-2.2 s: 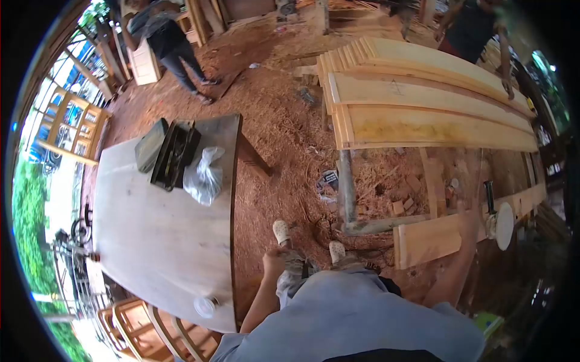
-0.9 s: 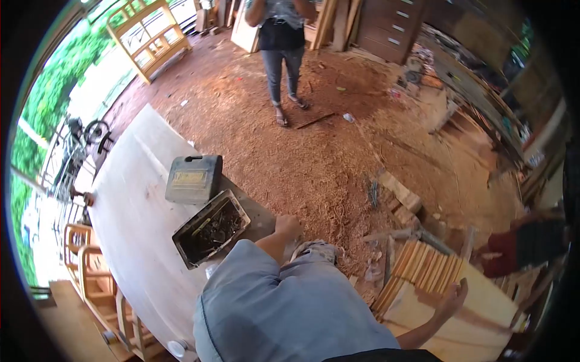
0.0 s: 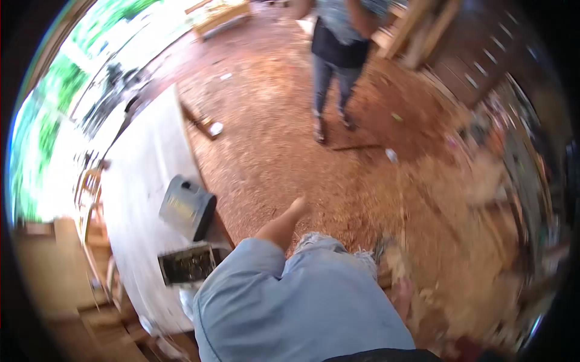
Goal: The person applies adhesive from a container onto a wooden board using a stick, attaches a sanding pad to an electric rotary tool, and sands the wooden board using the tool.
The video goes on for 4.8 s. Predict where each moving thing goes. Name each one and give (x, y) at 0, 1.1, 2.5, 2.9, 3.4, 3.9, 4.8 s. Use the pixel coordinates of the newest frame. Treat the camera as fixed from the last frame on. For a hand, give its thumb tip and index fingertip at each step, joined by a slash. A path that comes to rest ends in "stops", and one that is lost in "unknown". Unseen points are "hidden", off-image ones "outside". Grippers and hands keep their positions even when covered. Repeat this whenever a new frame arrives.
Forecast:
left hand: (307, 211)/(306, 200) (457, 128)/(453, 124) (518, 178)/(515, 175) (518, 177)/(516, 174) (518, 175)/(517, 172) (494, 180)/(493, 181) (438, 257)/(437, 253)
right hand: (402, 274)/(400, 270) (468, 196)/(466, 196) (502, 187)/(500, 185) (496, 178)/(492, 182) (444, 159)/(440, 158) (430, 134)/(427, 129) (355, 266)/(354, 264)

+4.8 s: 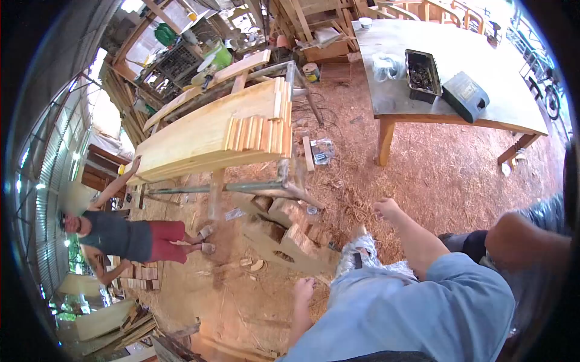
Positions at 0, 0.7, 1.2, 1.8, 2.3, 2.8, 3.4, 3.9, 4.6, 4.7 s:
left hand: (313, 278)/(316, 279) (314, 73)/(314, 73) (323, 80)/(321, 83) (314, 49)/(313, 53) (296, 59)/(297, 64) (253, 46)/(255, 49) (209, 75)/(211, 79) (215, 63)/(215, 66) (212, 66)/(215, 69) (211, 67)/(213, 70)
right hand: (374, 202)/(373, 204) (427, 185)/(425, 186) (374, 156)/(371, 160) (379, 81)/(380, 86) (348, 36)/(350, 39) (289, 31)/(292, 33) (230, 60)/(230, 62) (193, 81)/(190, 84) (198, 86)/(196, 90) (199, 84)/(197, 88)

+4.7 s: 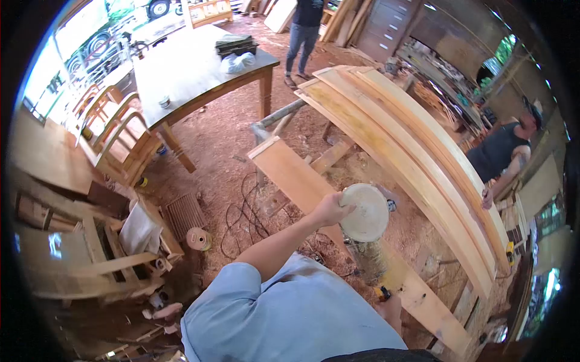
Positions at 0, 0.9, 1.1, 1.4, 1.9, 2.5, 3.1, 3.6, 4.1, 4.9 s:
yellow electric rotary sander with round pad: (367, 251) (358, 242) (356, 242) (360, 245) (355, 240) (352, 242) (352, 242) (351, 234) (364, 262) (336, 255)
left hand: (353, 206)/(352, 201) (364, 266)/(361, 260) (361, 264)/(357, 256) (357, 269)/(350, 266) (399, 218)/(400, 228) (421, 306)/(414, 303) (416, 303)/(404, 299) (396, 220)/(399, 225) (405, 242)/(400, 242) (297, 247)/(294, 241)
right hand: (377, 297)/(384, 291) (335, 295)/(332, 293) (333, 294)/(330, 290) (343, 297)/(338, 293) (324, 304)/(330, 292) (326, 303)/(335, 289) (328, 303)/(335, 290) (323, 299)/(333, 286) (335, 297)/(340, 287) (334, 316)/(341, 306)

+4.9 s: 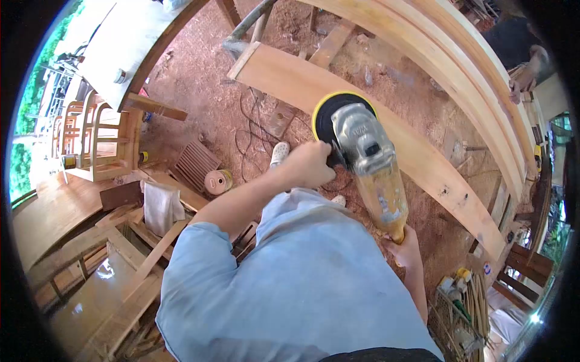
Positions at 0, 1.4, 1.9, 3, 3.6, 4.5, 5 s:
yellow electric rotary sander with round pad: (373, 167) (283, 93) (281, 89) (291, 75) (287, 104) (342, 132) (270, 104)
left hand: (326, 170)/(320, 162) (240, 97)/(237, 95) (237, 92)/(234, 93) (246, 74)/(243, 73) (245, 103)/(243, 101) (297, 116)/(298, 113) (226, 107)/(225, 108)
right hand: (382, 240)/(387, 225) (327, 138)/(329, 150) (322, 137)/(328, 148) (318, 119)/(326, 119) (317, 147)/(323, 143) (363, 200)/(362, 195) (305, 148)/(316, 143)

